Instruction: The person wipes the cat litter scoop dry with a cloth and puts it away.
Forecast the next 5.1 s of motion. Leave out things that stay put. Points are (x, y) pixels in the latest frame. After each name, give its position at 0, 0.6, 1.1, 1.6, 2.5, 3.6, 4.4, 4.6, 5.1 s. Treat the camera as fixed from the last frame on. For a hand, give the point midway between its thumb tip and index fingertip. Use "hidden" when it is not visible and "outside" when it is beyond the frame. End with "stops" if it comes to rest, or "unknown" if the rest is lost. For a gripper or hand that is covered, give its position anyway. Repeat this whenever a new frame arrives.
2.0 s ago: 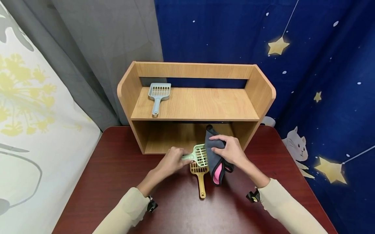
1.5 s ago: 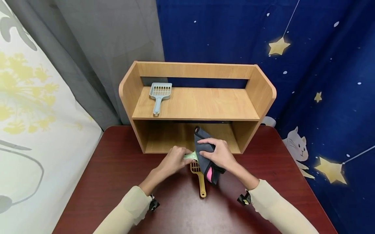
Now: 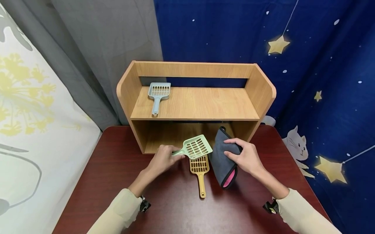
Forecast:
light green litter scoop: (193, 148) (195, 147) (196, 147) (197, 146) (181, 138) (161, 134) stops
dark gray and pink cloth: (224, 158) (206, 164) (217, 159) (212, 162) (215, 166) (222, 166) (225, 165) (227, 164) (229, 162)
left hand: (180, 155) (188, 155) (186, 154) (188, 154) (172, 148) (155, 144) (155, 143) (157, 144) (176, 155)
right hand: (221, 148) (198, 161) (212, 153) (205, 157) (212, 157) (219, 157) (224, 156) (225, 154) (226, 153)

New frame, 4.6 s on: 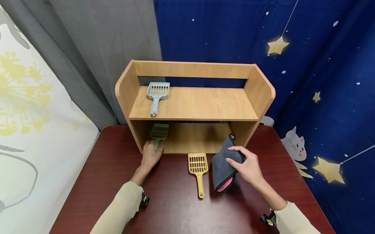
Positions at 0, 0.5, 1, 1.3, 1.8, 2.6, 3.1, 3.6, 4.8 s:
yellow litter scoop: (199, 169) (199, 169) (199, 169) (199, 169) (198, 167) (199, 166) (199, 167) (198, 163) (212, 170)
dark gray and pink cloth: (226, 164) (228, 162) (229, 163) (228, 163) (229, 162) (232, 163) (233, 162) (232, 158) (205, 152)
left hand: (155, 144) (175, 155) (189, 169) (193, 171) (193, 170) (185, 172) (186, 171) (184, 168) (196, 171)
right hand: (224, 155) (225, 153) (226, 153) (225, 153) (227, 153) (230, 153) (231, 153) (231, 152) (205, 153)

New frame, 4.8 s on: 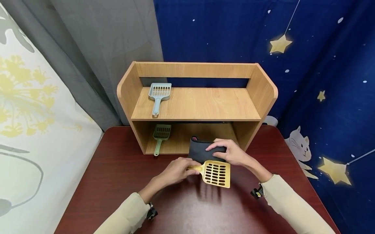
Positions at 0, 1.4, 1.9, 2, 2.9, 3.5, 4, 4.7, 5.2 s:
yellow litter scoop: (212, 172) (206, 168) (204, 157) (204, 154) (206, 152) (210, 149) (205, 151) (196, 157) (200, 159)
dark gray and pink cloth: (207, 152) (219, 154) (225, 155) (223, 156) (227, 149) (206, 162) (226, 148) (229, 152) (218, 156)
left hand: (198, 172) (191, 167) (189, 160) (189, 158) (191, 157) (196, 155) (190, 156) (182, 160) (188, 162)
right hand: (207, 154) (218, 150) (225, 143) (223, 144) (230, 137) (215, 144) (229, 136) (228, 141) (207, 153)

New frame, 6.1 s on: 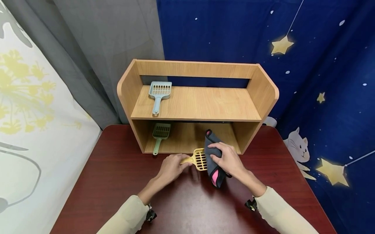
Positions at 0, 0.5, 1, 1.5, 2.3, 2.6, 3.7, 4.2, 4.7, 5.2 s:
yellow litter scoop: (199, 159) (196, 160) (196, 160) (199, 158) (194, 147) (195, 145) stops
dark gray and pink cloth: (217, 159) (213, 160) (212, 160) (220, 158) (225, 159) (217, 161) (220, 155) (203, 165) (210, 163) (229, 158)
left hand: (188, 162) (190, 162) (190, 162) (185, 159) (179, 152) (181, 150) stops
right hand: (206, 152) (197, 155) (198, 156) (218, 149) (224, 151) (215, 155) (218, 145) (197, 159) (208, 154) (228, 150)

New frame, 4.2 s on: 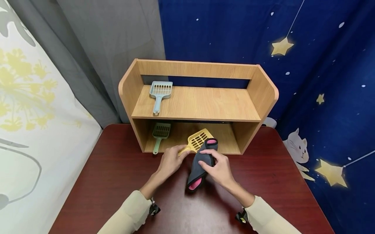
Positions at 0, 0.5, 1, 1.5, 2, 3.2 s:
yellow litter scoop: (197, 142) (195, 144) (196, 143) (194, 138) (191, 135) (184, 136)
dark gray and pink cloth: (203, 164) (209, 162) (229, 158) (241, 159) (229, 166) (218, 169)
left hand: (186, 149) (182, 149) (183, 149) (182, 146) stops
right hand: (196, 158) (208, 154) (228, 149) (238, 155) (220, 165) (203, 175)

